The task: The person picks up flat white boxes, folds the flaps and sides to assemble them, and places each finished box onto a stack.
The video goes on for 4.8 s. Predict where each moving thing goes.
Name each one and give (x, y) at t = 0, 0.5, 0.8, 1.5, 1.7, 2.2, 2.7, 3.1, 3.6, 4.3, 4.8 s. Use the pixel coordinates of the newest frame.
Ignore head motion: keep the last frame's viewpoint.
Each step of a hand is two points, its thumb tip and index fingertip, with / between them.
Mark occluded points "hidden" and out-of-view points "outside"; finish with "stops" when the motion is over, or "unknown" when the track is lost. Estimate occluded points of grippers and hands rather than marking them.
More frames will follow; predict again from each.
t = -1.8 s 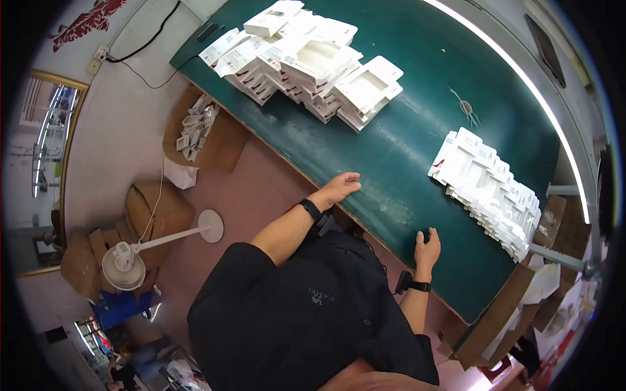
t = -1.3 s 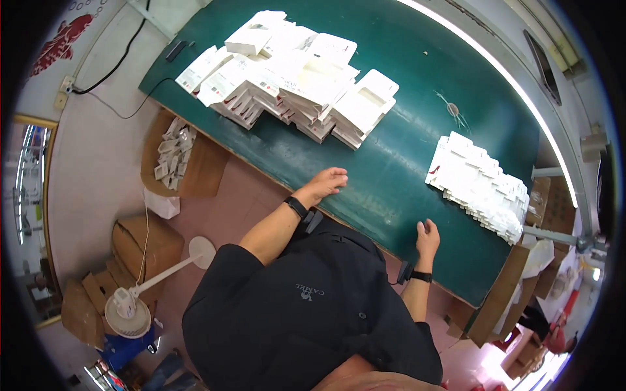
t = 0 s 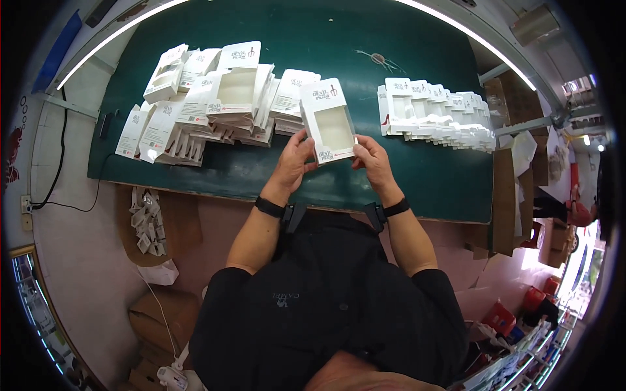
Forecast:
white window box: (329, 121) (355, 124) (354, 117) (354, 116) (357, 115) (352, 113) (348, 116) (347, 118) (343, 118) (343, 117) (346, 112)
left hand: (311, 138)/(314, 132) (334, 126)/(348, 126) (337, 126)/(349, 126) (339, 118)/(348, 114) (338, 118)/(349, 115) (334, 119)/(348, 118) (333, 120)/(342, 117) (336, 122)/(340, 119) (331, 121)/(337, 121) (326, 118)/(336, 117) (328, 116)/(344, 116)
right hand: (356, 146)/(352, 137) (364, 145)/(372, 121) (359, 139)/(375, 115) (368, 136)/(387, 111) (360, 140)/(373, 114) (361, 135)/(372, 112) (365, 131)/(380, 111) (371, 130)/(376, 117) (370, 120)/(367, 114) (366, 134)/(366, 119) (346, 142)/(355, 120)

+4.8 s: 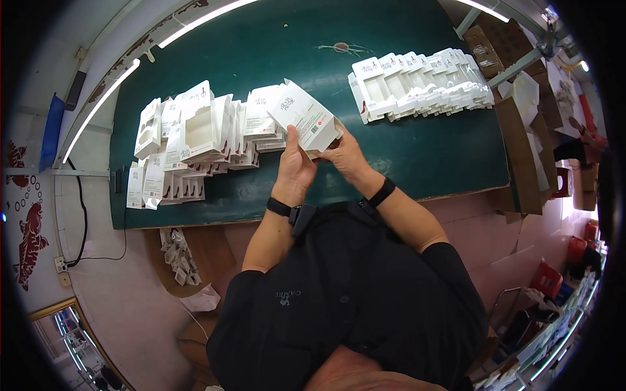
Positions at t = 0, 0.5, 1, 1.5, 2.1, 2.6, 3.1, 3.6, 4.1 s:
white window box: (305, 117) (303, 120) (307, 128) (306, 132) (308, 125) (324, 125) (387, 105) (364, 85) (370, 89)
left hand: (289, 127)/(308, 120) (291, 130)/(301, 120) (288, 128)/(291, 118) (283, 132)/(287, 123) (311, 141)/(311, 128) (317, 148)/(320, 140) (294, 164)/(299, 161) (283, 184)/(285, 183) (288, 179)/(291, 179)
right hand: (313, 147)/(319, 121) (315, 156)/(314, 135) (337, 146)/(332, 139) (338, 146)/(334, 143) (335, 161)/(327, 145) (357, 146)/(354, 138) (405, 127)/(406, 119) (380, 105)/(387, 99) (383, 99)/(389, 103)

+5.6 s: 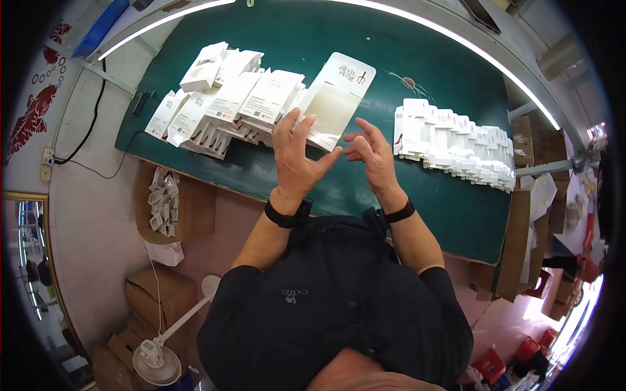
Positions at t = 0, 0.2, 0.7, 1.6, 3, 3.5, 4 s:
white window box: (334, 102) (347, 109) (354, 124) (352, 124) (360, 127) (355, 130) (353, 133)
left hand: (331, 146)/(306, 117) (337, 153)/(319, 123) (334, 125)/(346, 122) (342, 132)/(348, 128) (343, 131)/(356, 128) (337, 130)/(352, 126) (340, 133)/(351, 131)
right hand: (361, 138)/(361, 124) (361, 134)/(364, 115) (379, 133)/(371, 121) (366, 148)/(386, 126) (366, 153)/(383, 129) (368, 152)/(382, 130) (379, 146)/(386, 134)

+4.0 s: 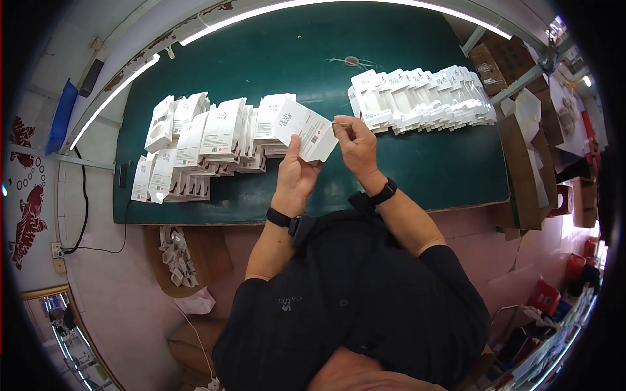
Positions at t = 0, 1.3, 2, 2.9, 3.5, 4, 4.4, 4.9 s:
white window box: (305, 131) (300, 129) (315, 134) (337, 140) (359, 138) (364, 141) (358, 136) (401, 143)
left hand: (293, 137)/(304, 130) (292, 137)/(301, 129) (294, 140)/(299, 128) (314, 139)/(321, 132) (327, 138)/(335, 135) (353, 145)/(358, 139) (347, 149)/(352, 141) (350, 154)/(356, 151)
right hand: (334, 133)/(335, 119) (318, 156)/(315, 143) (331, 154)/(326, 151) (355, 162)/(355, 159) (376, 164)/(377, 157) (387, 167)/(384, 156) (391, 168)/(396, 152) (419, 167)/(422, 157)

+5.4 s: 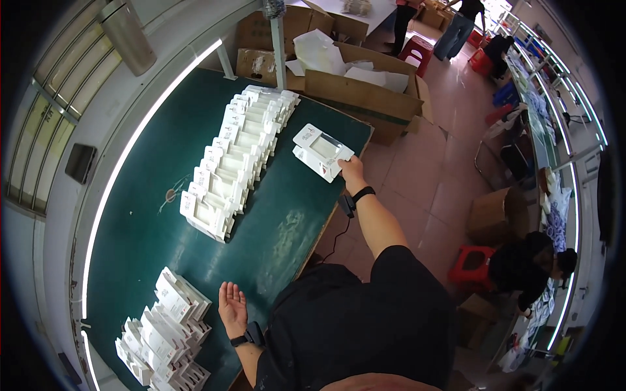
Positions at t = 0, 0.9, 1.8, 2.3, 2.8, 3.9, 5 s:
white window box: (205, 214) (205, 214) (205, 214) (199, 213) (199, 207) (199, 193) (194, 203)
white window box: (322, 152) (310, 145) stops
left hand: (221, 289)/(225, 283) (211, 258)/(222, 257) (203, 237)/(216, 234) (194, 235)/(204, 233) (197, 230)/(206, 227) (198, 211)/(203, 210) (207, 225)/(210, 225)
right hand: (338, 159)/(339, 156) (300, 165)/(304, 164) (251, 171)/(257, 169) (260, 166)/(270, 158) (261, 171)/(271, 162) (253, 190)/(259, 181) (225, 218)/(222, 205)

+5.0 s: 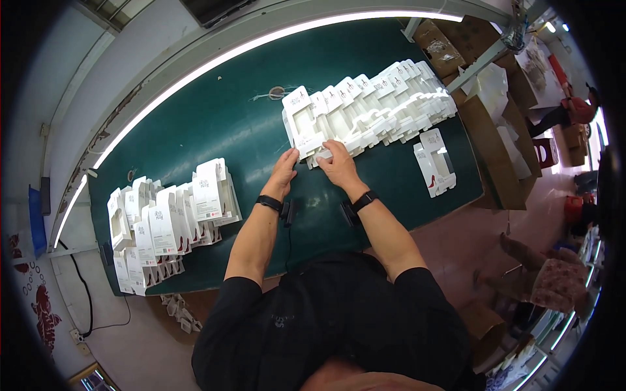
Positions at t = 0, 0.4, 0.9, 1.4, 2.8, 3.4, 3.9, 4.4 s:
white window box: (207, 190) (207, 190) (207, 190) (214, 186) (209, 186) (220, 195) (231, 199) (243, 200)
left hand: (298, 149)/(296, 148) (277, 173)/(278, 170) (223, 225)/(224, 217) (214, 224)/(207, 213) (220, 220)/(215, 209) (217, 218)/(222, 213) (225, 210)/(235, 200) (235, 211)/(246, 200)
right hand: (320, 159)/(326, 144) (325, 169)/(327, 159) (253, 195)/(255, 186) (224, 195)/(232, 185) (220, 191)/(227, 189) (237, 199)/(242, 196) (251, 209)/(252, 187) (257, 216)/(256, 188)

